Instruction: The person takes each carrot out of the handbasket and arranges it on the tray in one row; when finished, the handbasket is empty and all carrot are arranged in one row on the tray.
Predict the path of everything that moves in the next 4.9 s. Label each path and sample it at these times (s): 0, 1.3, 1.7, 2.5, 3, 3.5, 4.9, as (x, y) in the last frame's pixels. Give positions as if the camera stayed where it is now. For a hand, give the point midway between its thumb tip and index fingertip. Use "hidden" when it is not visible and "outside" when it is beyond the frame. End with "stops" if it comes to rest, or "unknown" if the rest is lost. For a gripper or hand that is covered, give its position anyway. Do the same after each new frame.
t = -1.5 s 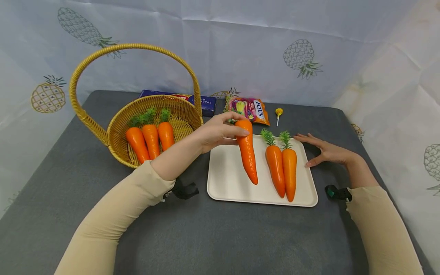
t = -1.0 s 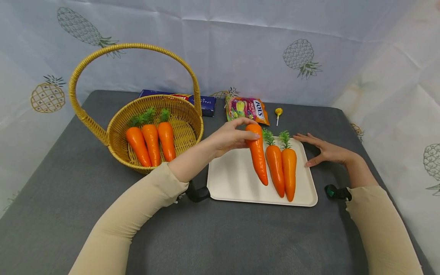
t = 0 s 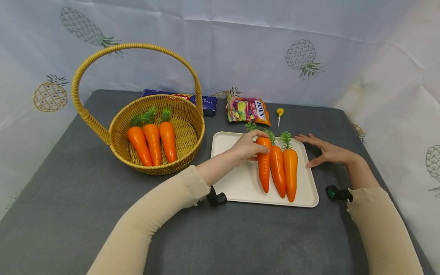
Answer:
left hand: (271, 143) (271, 153) (270, 152) (270, 147) (271, 137) (260, 119) (194, 92)

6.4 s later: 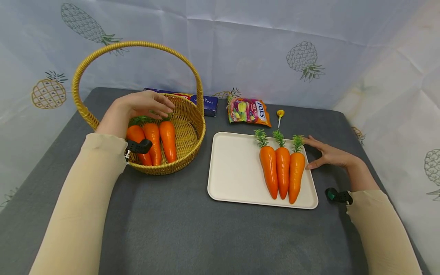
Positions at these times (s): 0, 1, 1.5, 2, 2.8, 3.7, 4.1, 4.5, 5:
orange toy carrot with green top: (168, 140) (168, 140) (170, 140) (174, 139) (178, 139) (178, 138) (178, 136) (178, 130) (191, 117)
left hand: (171, 107) (166, 126) (166, 127) (170, 122) (183, 127) (183, 128) (184, 125) (183, 114) (190, 95)

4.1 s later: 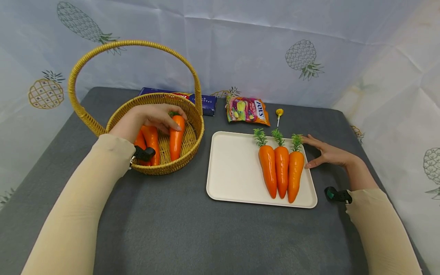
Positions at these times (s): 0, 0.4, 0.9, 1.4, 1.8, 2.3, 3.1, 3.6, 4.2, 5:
orange toy carrot with green top: (176, 136) (176, 130) (188, 116) (212, 129) (227, 139) (243, 146) (254, 159) (256, 165) stops
left hand: (182, 124) (181, 114) (188, 94) (213, 105) (230, 115) (247, 123) (259, 139) (263, 148) (261, 153) (257, 151)

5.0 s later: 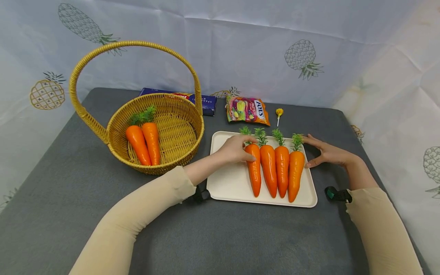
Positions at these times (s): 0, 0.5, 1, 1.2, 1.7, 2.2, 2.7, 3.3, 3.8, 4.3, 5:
left hand: (257, 151) (260, 145) (250, 121) (243, 110) (212, 92) (184, 87) (166, 92) (156, 101) (152, 108) (157, 112) (167, 118)

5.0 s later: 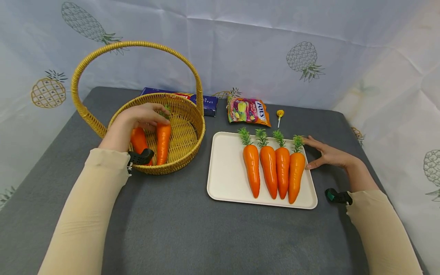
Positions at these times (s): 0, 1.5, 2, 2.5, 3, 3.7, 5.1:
orange toy carrot with green top: (163, 142) (168, 140) (170, 126) (193, 124) (217, 139) (236, 155) (242, 168)
left hand: (168, 118) (172, 129) (170, 108) (190, 102) (217, 116) (239, 135) (248, 153)

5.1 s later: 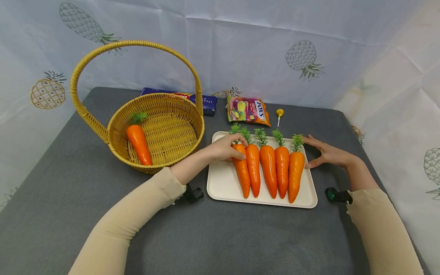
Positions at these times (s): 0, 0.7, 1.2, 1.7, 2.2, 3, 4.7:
left hand: (247, 152) (248, 151) (244, 150) (244, 147) (241, 127) (200, 98) (146, 102)

